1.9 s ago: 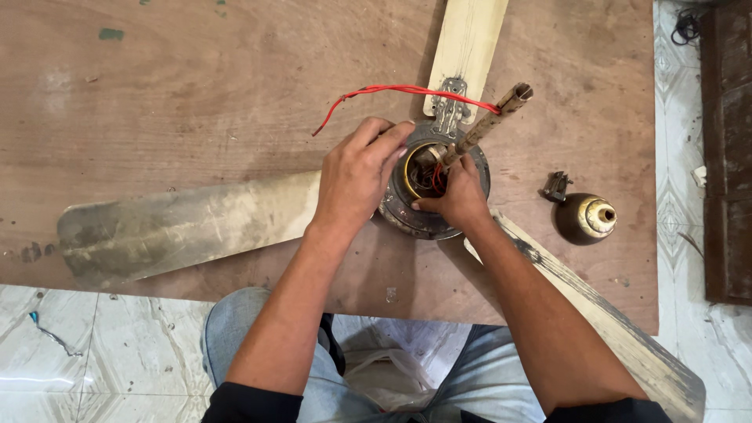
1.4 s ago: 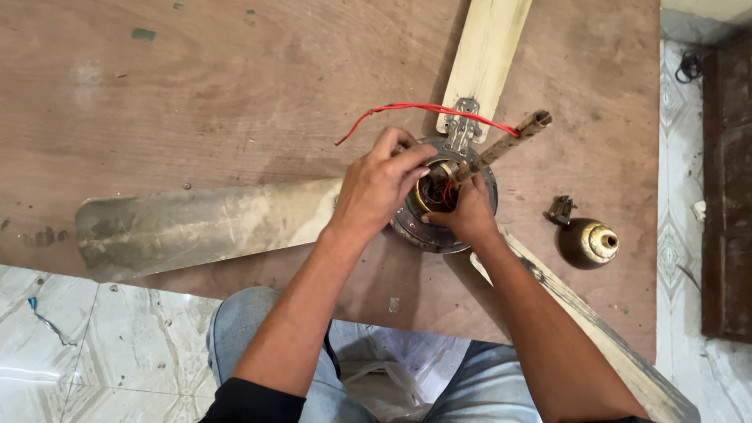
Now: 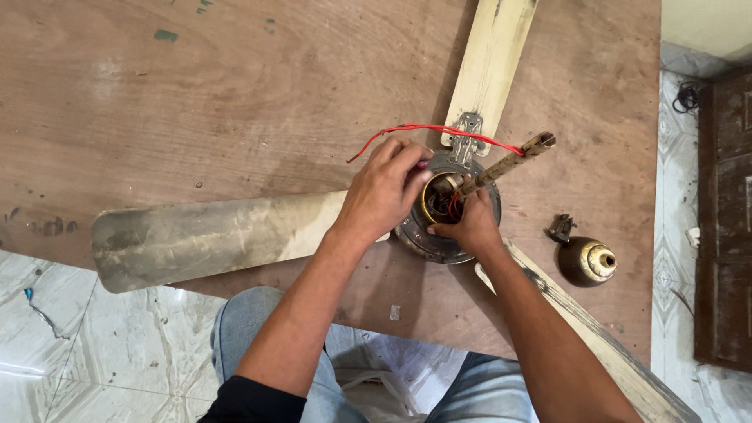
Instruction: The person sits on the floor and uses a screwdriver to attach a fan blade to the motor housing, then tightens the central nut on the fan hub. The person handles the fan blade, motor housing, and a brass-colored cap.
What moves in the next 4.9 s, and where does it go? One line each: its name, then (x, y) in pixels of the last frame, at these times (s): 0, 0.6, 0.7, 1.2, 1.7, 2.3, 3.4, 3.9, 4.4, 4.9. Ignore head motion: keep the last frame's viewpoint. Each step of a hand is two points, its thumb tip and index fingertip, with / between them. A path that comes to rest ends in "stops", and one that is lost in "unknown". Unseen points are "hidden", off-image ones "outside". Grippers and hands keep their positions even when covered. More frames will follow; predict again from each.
red-handled screwdriver: (422, 166) hidden hidden hidden hidden (460, 168) (492, 170) (490, 294) (489, 345) (508, 365)
three-blade ceiling fan: (448, 207) (448, 206) (448, 206) (451, 206) (452, 206) (454, 206) (458, 205) (456, 209) (464, 226) (464, 226)
left hand: (423, 178)/(425, 157) (427, 179)/(433, 160) (434, 186)/(434, 164) (425, 172)/(433, 159) (435, 180)/(436, 168) (430, 188)/(445, 168) (431, 186)/(446, 167) (454, 262)/(487, 252) (453, 332)/(460, 324) (445, 328)/(456, 301)
right hand: (431, 233)/(468, 183) (432, 234)/(468, 182) (432, 235)/(467, 182) (433, 236)/(471, 177) (433, 236)/(466, 180) (433, 236)/(467, 177) (435, 234)/(462, 177) (434, 226)/(462, 180) (442, 247)/(482, 193) (560, 274)/(606, 255)

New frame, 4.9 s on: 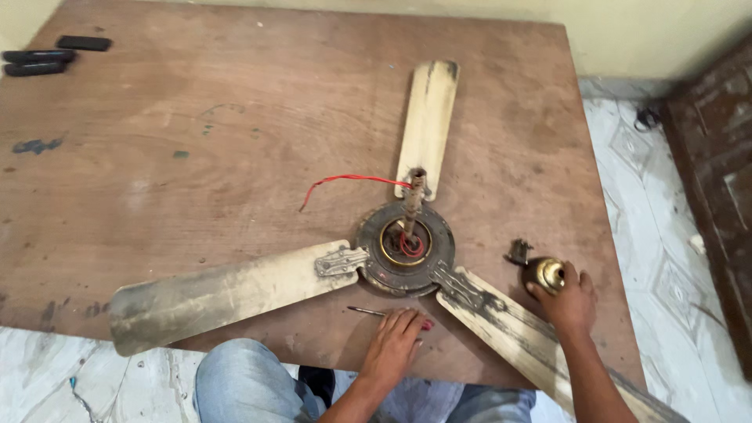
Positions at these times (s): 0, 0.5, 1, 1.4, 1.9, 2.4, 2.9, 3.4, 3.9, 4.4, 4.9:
brass-colored dome cap: (545, 277) (548, 263) (402, 325) (404, 305) (415, 303) (419, 286) (417, 298) (412, 298) (421, 287) (413, 284) (419, 292)
red-handled screwdriver: (390, 315) outside stops
left hand: (419, 344)/(422, 316) (415, 359)/(405, 326) (390, 332)/(384, 300) (371, 308)/(378, 284) (377, 299)/(403, 293) (389, 286)/(411, 284) (414, 338)/(395, 264) (416, 341)/(394, 268) (431, 332)/(392, 257) (422, 320)/(385, 257) (421, 336)/(390, 260)
right hand: (530, 287)/(568, 261) (536, 276)/(571, 255) (444, 317)/(410, 324) (445, 302)/(421, 309) (443, 304)/(430, 304) (439, 308)/(441, 272) (419, 337)/(435, 263) (421, 337)/(433, 268) (427, 312)/(440, 267) (420, 309)/(438, 261) (418, 311)/(437, 265)

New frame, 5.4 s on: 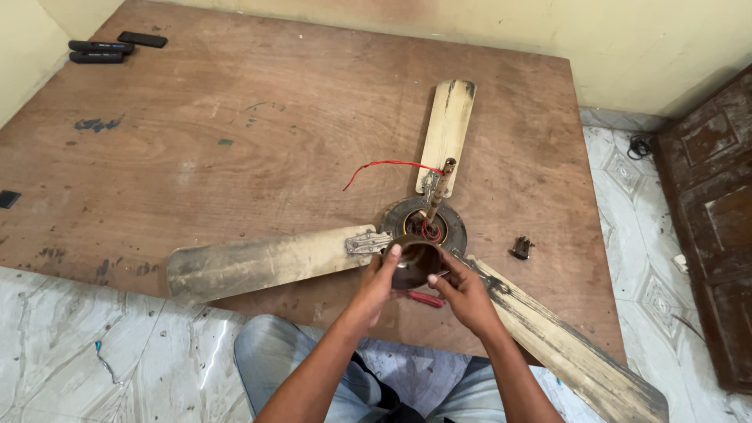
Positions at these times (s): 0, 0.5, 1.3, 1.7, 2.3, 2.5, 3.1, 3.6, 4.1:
left hand: (393, 247)/(400, 251) (376, 246)/(422, 262) (404, 259)/(398, 247) (436, 301)/(402, 238) (394, 261)/(401, 251) (395, 260)/(402, 248) (400, 263)/(395, 241) (416, 276)/(398, 240) (416, 264)/(391, 237)
right hand: (433, 274)/(435, 246) (437, 269)/(435, 251) (443, 264)/(440, 248) (420, 277)/(434, 245) (413, 293)/(434, 240) (414, 291)/(434, 243) (414, 292)/(438, 243) (415, 291)/(437, 244) (415, 287)/(448, 235)

